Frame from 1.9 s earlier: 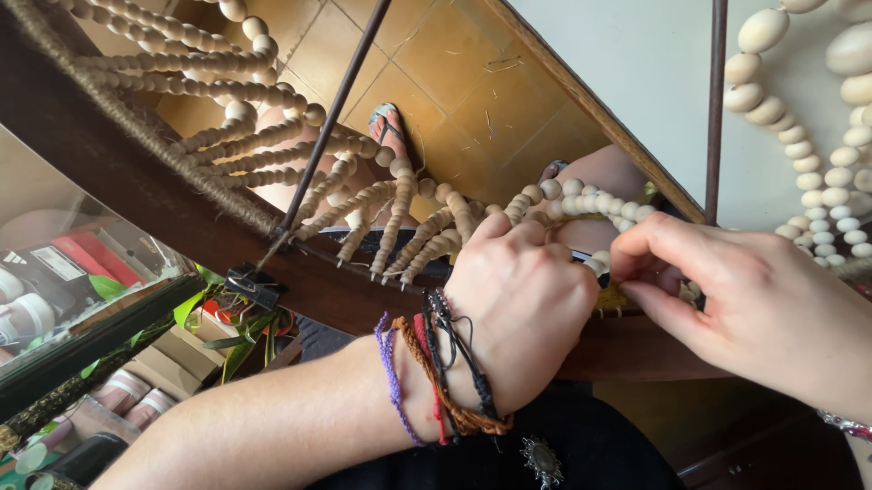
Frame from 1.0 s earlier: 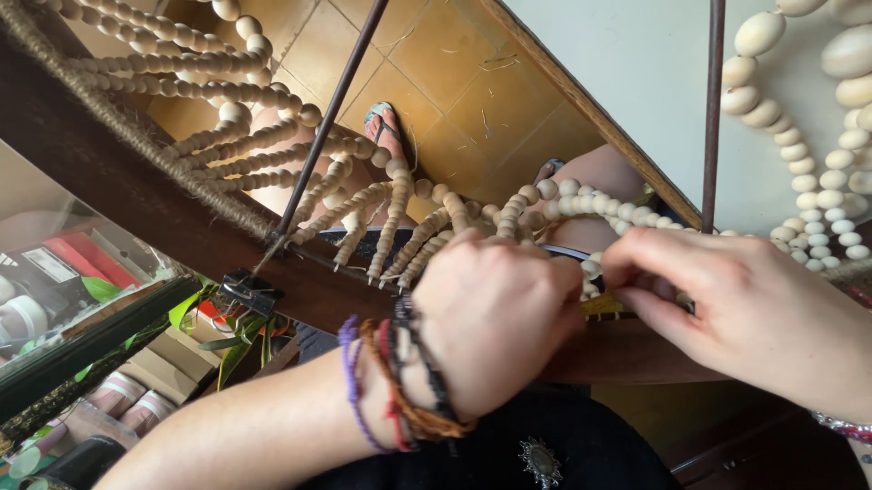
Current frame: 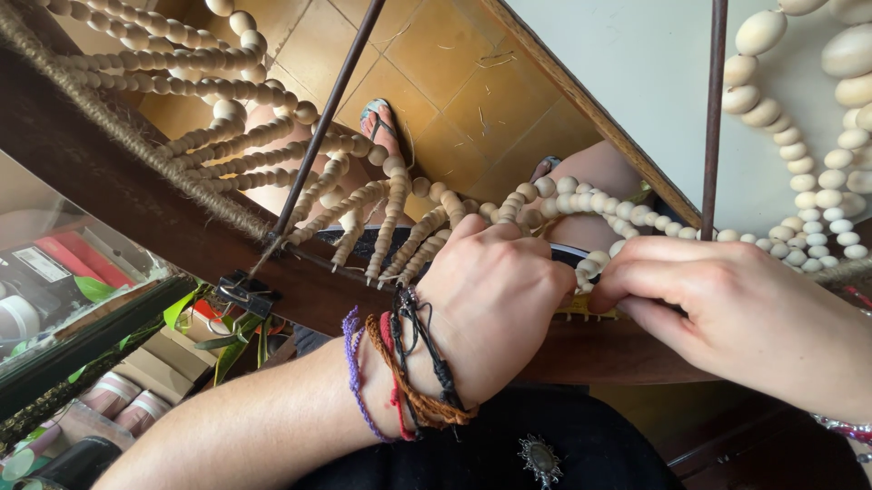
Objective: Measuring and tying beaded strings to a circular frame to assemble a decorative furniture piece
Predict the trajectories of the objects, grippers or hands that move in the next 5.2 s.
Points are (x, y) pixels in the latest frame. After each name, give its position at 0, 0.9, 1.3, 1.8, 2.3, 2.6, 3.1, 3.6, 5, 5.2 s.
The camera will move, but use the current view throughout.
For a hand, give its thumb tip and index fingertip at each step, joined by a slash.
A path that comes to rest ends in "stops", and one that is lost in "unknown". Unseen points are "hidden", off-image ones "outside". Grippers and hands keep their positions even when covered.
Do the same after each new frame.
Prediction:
yellow measuring tape: (583, 306) (603, 308) (554, 337) (378, 295) (406, 269) (401, 275) (409, 272) (411, 275) (405, 277) (378, 275)
left hand: (548, 293)/(547, 306) (565, 293)/(556, 312) (495, 351)/(516, 347) (297, 270)/(275, 295) (362, 240)/(360, 252) (360, 227)/(370, 240) (354, 222)/(358, 235) (370, 237)/(372, 252) (351, 218)/(354, 235) (317, 197)/(387, 151)
right hand: (623, 304)/(605, 307) (630, 293)/(608, 298) (611, 318)/(587, 335) (432, 285)/(427, 274) (427, 287)/(431, 252) (425, 291)/(425, 284) (417, 300)/(423, 272) (413, 298)/(407, 266) (430, 277)/(437, 286) (414, 283)/(423, 284)

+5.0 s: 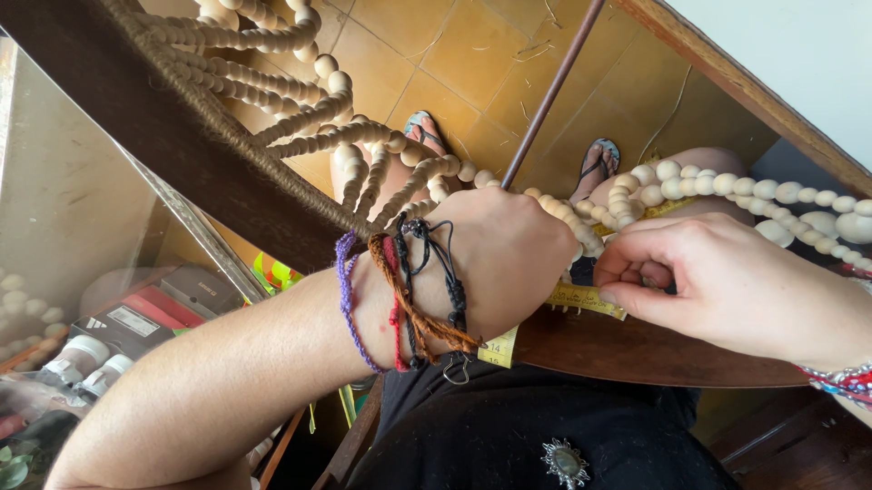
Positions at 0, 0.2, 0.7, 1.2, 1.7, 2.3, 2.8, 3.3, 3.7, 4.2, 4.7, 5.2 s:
yellow measuring tape: (586, 298) (582, 303) (590, 284) (593, 296) (593, 293) (573, 288) (572, 299) (570, 300) (570, 295) (730, 465) (772, 478) outside
left hand: (526, 247)/(524, 263) (540, 239)/(596, 181) (511, 272)/(486, 286) (534, 279)/(528, 289) (549, 260)/(557, 245) (535, 266)/(548, 239) (537, 245)/(537, 264) (537, 247)/(540, 263) (536, 248)/(537, 263) outside outside outside
right hand: (606, 294)/(613, 301) (598, 302)/(604, 302) (624, 275)/(616, 273) (611, 288)/(614, 291) (609, 286)/(619, 285) (601, 286)/(600, 271) (592, 301)/(595, 293) (590, 303)/(592, 294) (597, 294)/(590, 283) (763, 483)/(755, 454) (714, 402)/(726, 409) outside

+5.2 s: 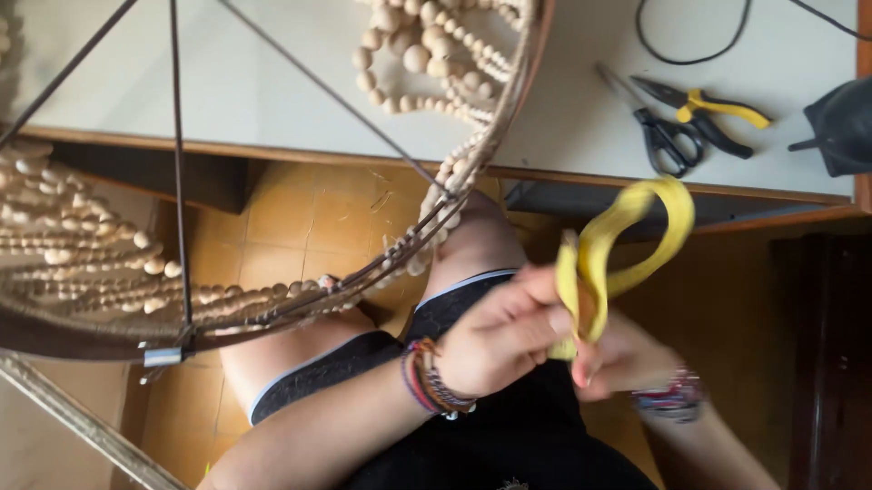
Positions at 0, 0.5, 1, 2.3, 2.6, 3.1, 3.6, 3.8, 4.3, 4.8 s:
yellow measuring tape: (606, 259) (596, 249) (577, 199) (677, 157) (682, 70) hidden hidden hidden hidden hidden
left hand: (569, 320)/(585, 332) (601, 266)/(616, 234) (566, 202)/(579, 192) (734, 164)/(710, 117) (665, 171)/(640, 110) (475, 195)/(513, 167) (38, 308)/(44, 243) (97, 307)/(112, 250) (169, 372)/(172, 294) (160, 338)/(170, 315)
right hand: (580, 390)/(557, 364) (611, 299)/(594, 301) (528, 340)/(522, 331) (663, 189)/(667, 149) (695, 89)/(748, 30) (538, 163)/(525, 139) (223, 269)/(206, 261) (207, 346)/(178, 306) (192, 379)/(190, 329) (195, 354)/(194, 328)

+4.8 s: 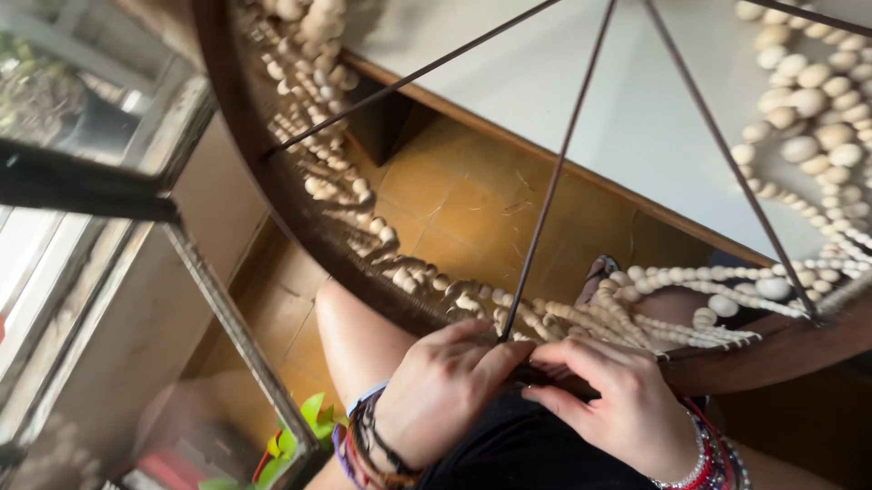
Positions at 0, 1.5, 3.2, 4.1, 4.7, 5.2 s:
jute twine: hidden (592, 403) (616, 411) (627, 231) (542, 318) (537, 321)
left hand: (514, 366)/(527, 345) (522, 399)/(522, 403) (577, 361)/(571, 362) (535, 343)/(509, 350) (523, 323)/(507, 336) (525, 342)/(515, 346)
right hand: (528, 389)/(534, 362) (668, 444)/(659, 436) (643, 408)/(630, 419) (673, 259)/(643, 253) (552, 368)/(535, 353) (553, 369)/(557, 370)

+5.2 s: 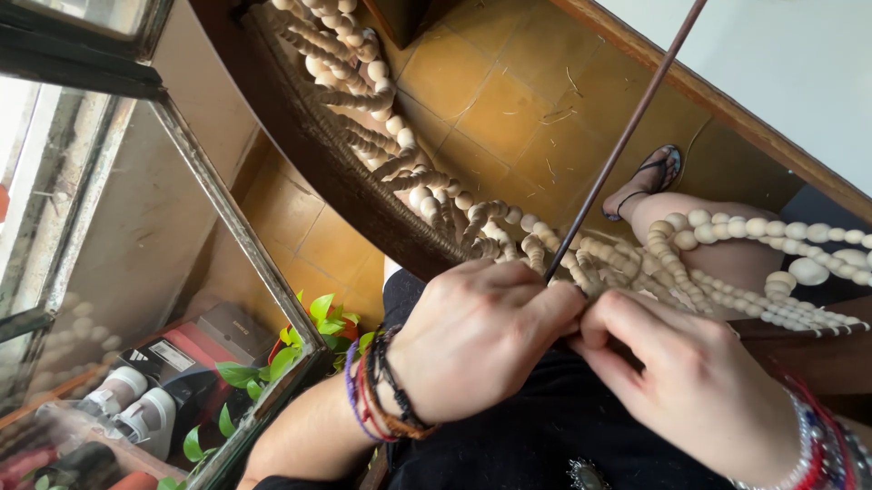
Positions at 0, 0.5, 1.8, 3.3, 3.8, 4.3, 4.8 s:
jute twine: (586, 289) (605, 332) (597, 315) (623, 330) (620, 328) (619, 329) (639, 173)
left hand: (569, 320)/(554, 321) (577, 311)/(565, 320) (569, 311)/(558, 314) (581, 332)/(581, 326) (571, 321)/(578, 322) (571, 324)/(580, 322) (591, 330)/(591, 334)
right hand: (592, 344)/(599, 349) (592, 289)/(573, 290) (597, 268)/(588, 268) (642, 266)/(581, 282) (569, 301)/(549, 293) (576, 285)/(541, 280) (776, 129)/(769, 192)

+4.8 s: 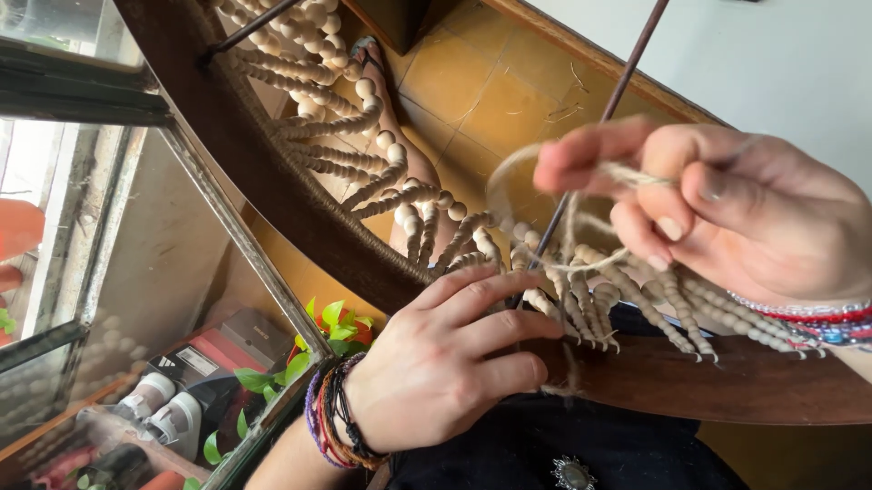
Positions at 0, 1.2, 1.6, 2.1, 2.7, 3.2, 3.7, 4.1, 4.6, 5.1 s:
jute twine: (572, 218) (552, 358) (562, 297) (536, 313) (526, 301) (554, 184) (547, 181) (607, 252) (567, 294) (576, 310)
left hand: (533, 370)/(543, 369) (513, 354)/(516, 351) (540, 367)/(529, 336) (540, 366)/(528, 335) (541, 365)/(531, 335) (541, 300)/(512, 290) (525, 286)/(523, 287) (519, 290)/(506, 293) (517, 297)/(507, 311) (531, 348)/(511, 355)
right hand: (684, 186)/(689, 243) (559, 314)/(537, 303) (560, 264)/(598, 283) (544, 308)/(543, 302) (527, 282)/(576, 286) (537, 266)/(597, 253) (623, 275)/(594, 174) (696, 304)/(673, 275) (593, 380)/(544, 340) (620, 367)/(597, 348)

